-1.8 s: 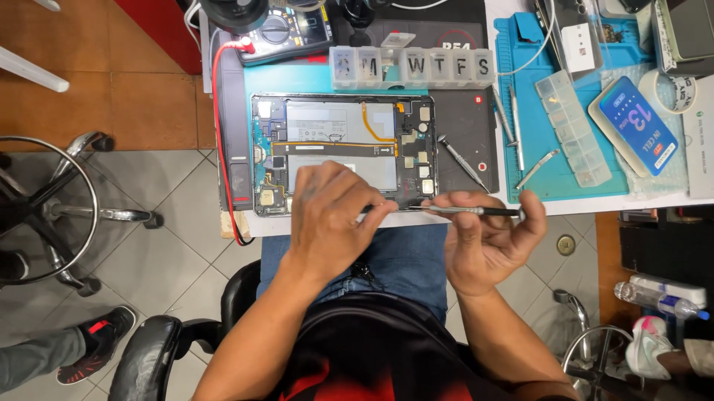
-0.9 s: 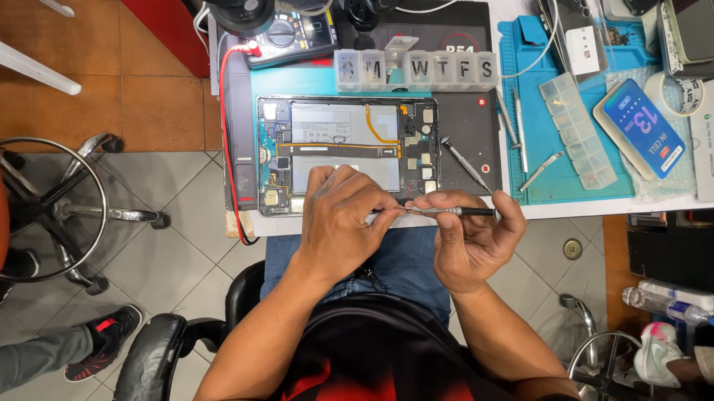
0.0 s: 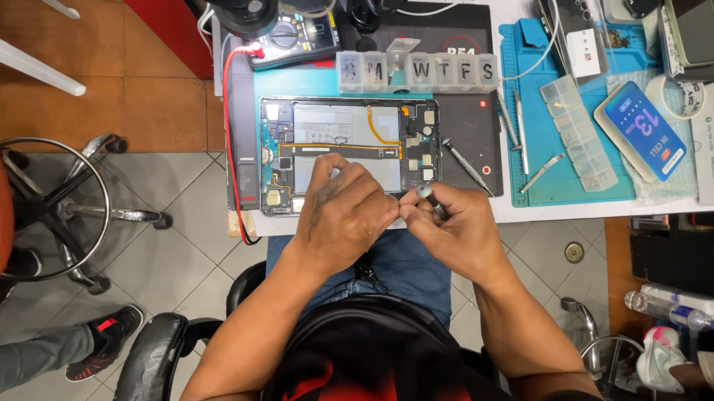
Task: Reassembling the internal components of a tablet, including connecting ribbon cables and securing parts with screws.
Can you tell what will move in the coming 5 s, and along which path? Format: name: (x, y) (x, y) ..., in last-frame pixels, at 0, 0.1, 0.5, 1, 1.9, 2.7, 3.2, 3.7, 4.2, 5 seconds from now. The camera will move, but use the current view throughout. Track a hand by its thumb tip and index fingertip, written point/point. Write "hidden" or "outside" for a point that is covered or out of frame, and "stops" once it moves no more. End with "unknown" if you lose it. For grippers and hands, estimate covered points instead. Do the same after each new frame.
precision screwdriver with black handle and silver cap: (433, 202) (427, 199) (424, 191) (455, 217) (426, 216) (440, 215) (437, 189) (431, 174) (429, 173) (437, 152)
left hand: (404, 195)/(386, 209) (399, 194)/(382, 208) (398, 191)/(383, 199) (403, 213)/(409, 209) (389, 209)/(393, 212) (398, 216)/(401, 216) (394, 196)/(399, 197) (394, 173)/(397, 176) (391, 177)/(390, 179) (391, 149)/(393, 155)
right hand: (403, 213)/(402, 206) (400, 209)/(400, 206) (398, 205)/(403, 209) (408, 210)/(413, 204) (393, 206)/(395, 202) (398, 220)/(406, 213) (403, 196)/(407, 190) (401, 172)/(403, 169) (401, 170)/(407, 167) (408, 162)/(406, 168)

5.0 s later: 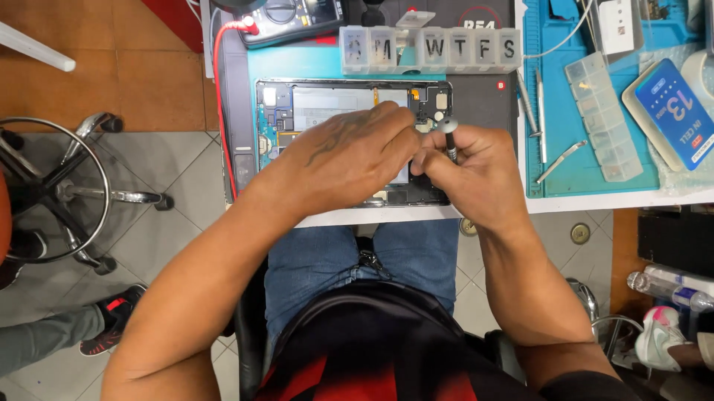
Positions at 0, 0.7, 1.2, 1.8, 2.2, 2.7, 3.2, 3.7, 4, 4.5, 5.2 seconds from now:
precision screwdriver with black handle and silver cap: (450, 141) (461, 131) (461, 141) (452, 148) (455, 148) (494, 140) (556, 137) (565, 142) (556, 162) (496, 146) (489, 149)
left hand: (400, 141)/(402, 146) (411, 145)/(409, 149) (412, 151)/(413, 162) (409, 162)/(409, 167) (416, 161)/(409, 173) (413, 159)/(411, 172) (407, 161)/(408, 168) (398, 154)/(397, 161) (405, 160)/(402, 167) (406, 162)/(403, 169) (405, 166)/(404, 173)
right hand: (418, 152)/(415, 158) (425, 152)/(423, 152) (426, 160)/(423, 163) (420, 168)/(421, 170) (429, 170)/(428, 173) (463, 156)/(462, 161) (535, 150)/(541, 148) (546, 155)/(531, 149) (535, 170)/(564, 138) (483, 159)/(575, 112) (481, 162)/(560, 111)

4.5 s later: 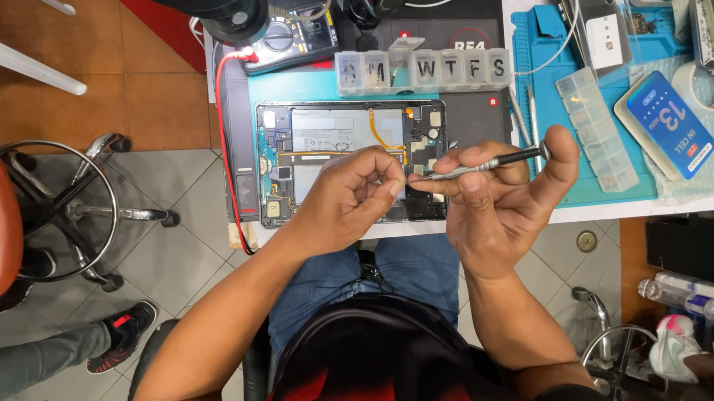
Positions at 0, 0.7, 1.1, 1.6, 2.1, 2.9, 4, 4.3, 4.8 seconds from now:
precision screwdriver with black handle and silver cap: (485, 166) (478, 169) (480, 170) (512, 188) (470, 206) (468, 202) (465, 201) (465, 201) (444, 221)
left hand: (399, 182)/(396, 190) (399, 186)/(397, 193) (400, 187)/(400, 192) (385, 184)/(386, 184) (331, 198)/(326, 189) (332, 201)/(336, 191) (256, 197)/(252, 191) (258, 197)/(256, 192) (260, 192)/(260, 185)
right hand: (474, 178)/(558, 134) (471, 182)/(543, 134) (470, 183)/(547, 137) (502, 199)/(578, 161) (460, 216)/(500, 186) (460, 211)/(512, 173) (453, 206)/(500, 176) (454, 206)/(498, 177) (431, 225)/(467, 214)

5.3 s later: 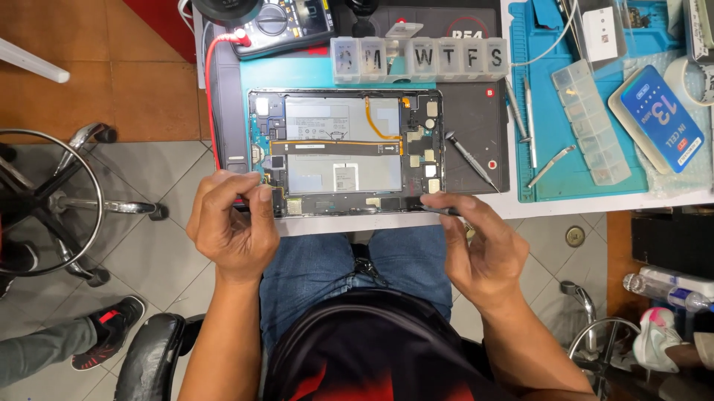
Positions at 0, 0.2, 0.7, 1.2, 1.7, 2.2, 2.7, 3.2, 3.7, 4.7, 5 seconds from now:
precision screwdriver with black handle and silver cap: (442, 211) (440, 208) (440, 208) (440, 208) (440, 208) (442, 179) (432, 178) (453, 153) (435, 150) (429, 148) (430, 145)
left hand: (262, 180)/(259, 175) (268, 181)/(261, 181) (381, 199)/(373, 179) (384, 191)/(372, 153) (378, 191)/(372, 146) (375, 193)/(370, 144) (376, 193)/(370, 143) (391, 197)/(392, 164) (392, 196)/(399, 171) stops
right hand: (442, 218)/(456, 200) (423, 209)/(455, 196) (424, 213)/(449, 197) (422, 206)/(454, 192) (419, 207)/(453, 195) (433, 186)/(484, 152) (423, 185)/(467, 149) (448, 156)/(494, 122) (422, 151)/(451, 119) (421, 148)/(430, 126) (422, 146)/(429, 119)

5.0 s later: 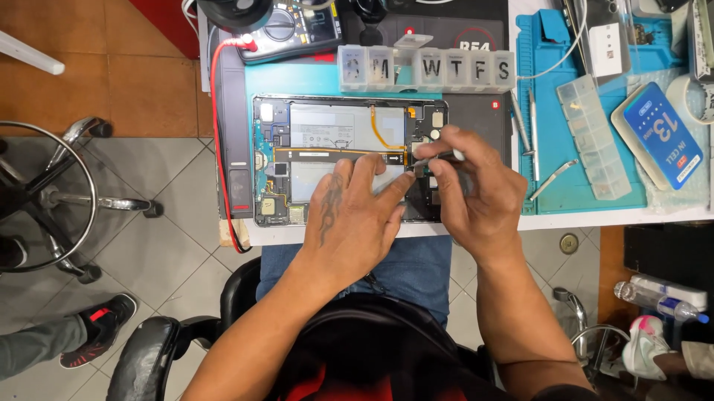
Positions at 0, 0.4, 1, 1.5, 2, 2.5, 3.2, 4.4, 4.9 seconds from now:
precision screwdriver with black handle and silver cap: (440, 157) (448, 155) (452, 155) (438, 158) (474, 165) (533, 173) (518, 115) (480, 80) (458, 164)
left hand: (398, 207)/(406, 177) (404, 200)/(401, 151) (380, 312)/(356, 296) (428, 255)/(408, 222) (432, 205)/(414, 130) (443, 198)/(413, 127) (444, 190)/(411, 115) (369, 167)/(382, 145) (326, 154)/(330, 153)
right hand: (432, 157)/(441, 132) (434, 155)/(465, 123) (437, 156)/(470, 134) (426, 165)/(447, 133) (457, 165)/(507, 137) (525, 171)/(596, 153) (518, 116)/(578, 92) (481, 80)/(511, 64) (463, 168)/(494, 146)

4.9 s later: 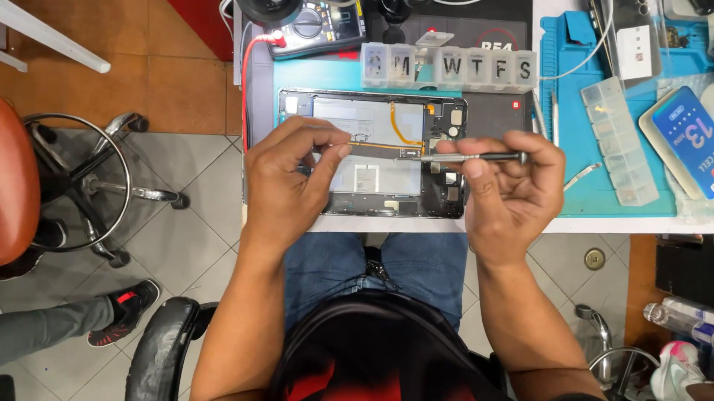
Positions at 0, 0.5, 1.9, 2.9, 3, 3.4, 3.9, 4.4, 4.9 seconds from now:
precision screwdriver with black handle and silver cap: (471, 157) (460, 170) (468, 171) (466, 169) (466, 169) (480, 168) (468, 126) (456, 127) (455, 126)
left hand: (343, 143)/(347, 142) (406, 187)/(398, 162) (403, 176)/(396, 175) (402, 174)/(397, 175) (404, 175)/(396, 175) (403, 175)/(394, 175) (393, 172)/(394, 177) stops
right hand: (476, 161)/(508, 140) (467, 176)/(497, 152) (475, 176)/(505, 153) (473, 175)/(501, 150) (474, 175)/(501, 150) (487, 174)/(522, 149) (471, 126)/(505, 94) (453, 125)/(477, 95) (438, 126)/(465, 99)

